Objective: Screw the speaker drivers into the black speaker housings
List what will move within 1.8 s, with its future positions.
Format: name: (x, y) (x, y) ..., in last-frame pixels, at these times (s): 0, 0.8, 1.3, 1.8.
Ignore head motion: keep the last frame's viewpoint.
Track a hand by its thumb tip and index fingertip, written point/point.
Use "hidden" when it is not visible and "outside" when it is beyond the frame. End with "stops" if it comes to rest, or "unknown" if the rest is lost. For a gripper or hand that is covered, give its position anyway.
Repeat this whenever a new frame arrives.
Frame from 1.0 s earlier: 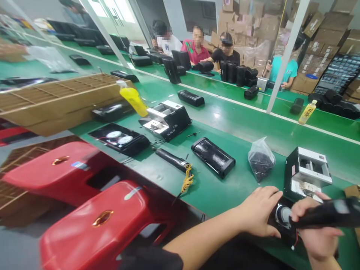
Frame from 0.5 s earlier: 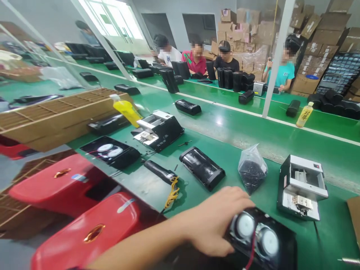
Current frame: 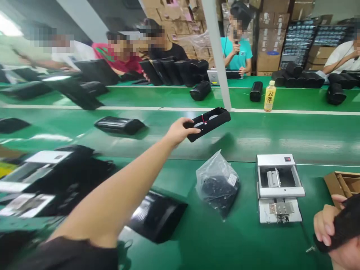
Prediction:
black speaker housing with two drivers fitted: (207, 124) (236, 121) (236, 121) (240, 116)
black electric screwdriver: (342, 227) (335, 215) (331, 200) (325, 205)
left hand: (199, 125)/(195, 122) (146, 217)/(188, 175) (191, 156)/(192, 143) (233, 125)/(232, 119)
right hand: outside/(332, 198) outside/(325, 191) (344, 199)/(318, 181) (333, 207)/(311, 187)

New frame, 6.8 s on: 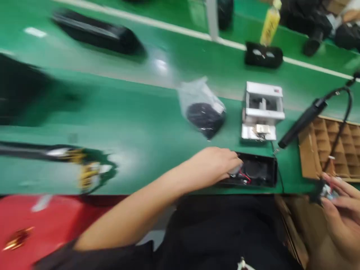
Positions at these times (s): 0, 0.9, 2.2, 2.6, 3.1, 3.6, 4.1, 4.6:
left hand: (231, 174)/(238, 170) (227, 168)/(238, 167) (228, 172)/(235, 173) (229, 171)/(238, 173) (231, 167)/(236, 171) (229, 170)/(238, 170) (231, 171)/(239, 168) (234, 167)/(235, 170)

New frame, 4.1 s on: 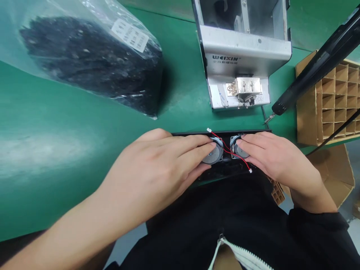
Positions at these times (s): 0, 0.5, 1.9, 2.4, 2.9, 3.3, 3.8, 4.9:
black electric screwdriver: (317, 66) (317, 66) (301, 85) (330, 91) outside outside hidden hidden
right hand: (245, 155)/(235, 143) (244, 156)/(236, 144) (298, 91)/(288, 78) unknown

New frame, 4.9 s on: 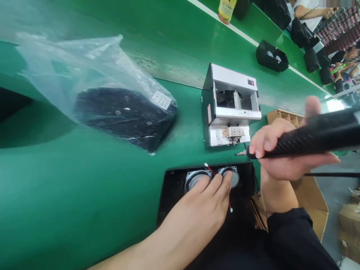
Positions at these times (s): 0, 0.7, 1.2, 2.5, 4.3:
black electric screwdriver: (309, 138) (296, 159) (299, 159) (290, 157) (286, 164)
left hand: (219, 197)/(229, 186) (220, 200)/(228, 185) (216, 182)/(229, 176) (221, 182)/(229, 176) (217, 180)/(222, 183)
right hand: (346, 152)/(312, 99) (324, 179)/(303, 137) (327, 169)/(309, 138) (302, 174)/(284, 136) (279, 186)/(250, 151)

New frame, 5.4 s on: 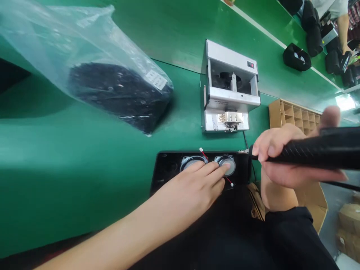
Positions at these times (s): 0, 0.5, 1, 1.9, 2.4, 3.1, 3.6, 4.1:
black electric screwdriver: (312, 150) (314, 188) (319, 193) (318, 204) (300, 179) (296, 179) (294, 186) (284, 191)
left hand: (219, 183)/(218, 185) (235, 181)/(239, 177) (233, 179)/(238, 185) (226, 174)/(234, 166) (220, 170)/(222, 168) (216, 167)/(222, 170) (216, 167)/(222, 171) (222, 168)/(227, 167)
right hand: outside/(320, 122) outside/(348, 159) outside/(356, 168) (292, 222)/(287, 151) (326, 215)/(304, 158) (327, 217)/(302, 159) (280, 204)/(263, 157) (253, 205)/(248, 159)

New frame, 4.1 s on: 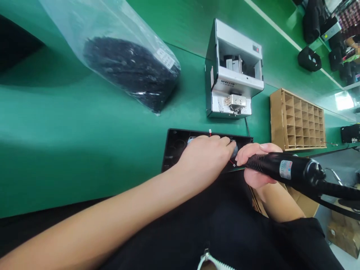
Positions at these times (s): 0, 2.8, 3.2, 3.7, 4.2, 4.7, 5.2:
black electric screwdriver: (281, 167) (260, 137) (265, 134) (264, 131) (266, 125) (255, 122) (299, 55)
left hand: (223, 151)/(228, 151) (219, 165)/(224, 158) (218, 165)/(225, 156) (217, 165)/(226, 157) (218, 163)/(224, 156) (222, 164)/(225, 162) (225, 164)/(223, 170)
right hand: (253, 178)/(249, 141) (234, 162)/(244, 111) (263, 159)/(247, 107) (271, 167)/(243, 101) (234, 150)/(218, 119) (250, 146)/(233, 106) (305, 66)/(277, 38)

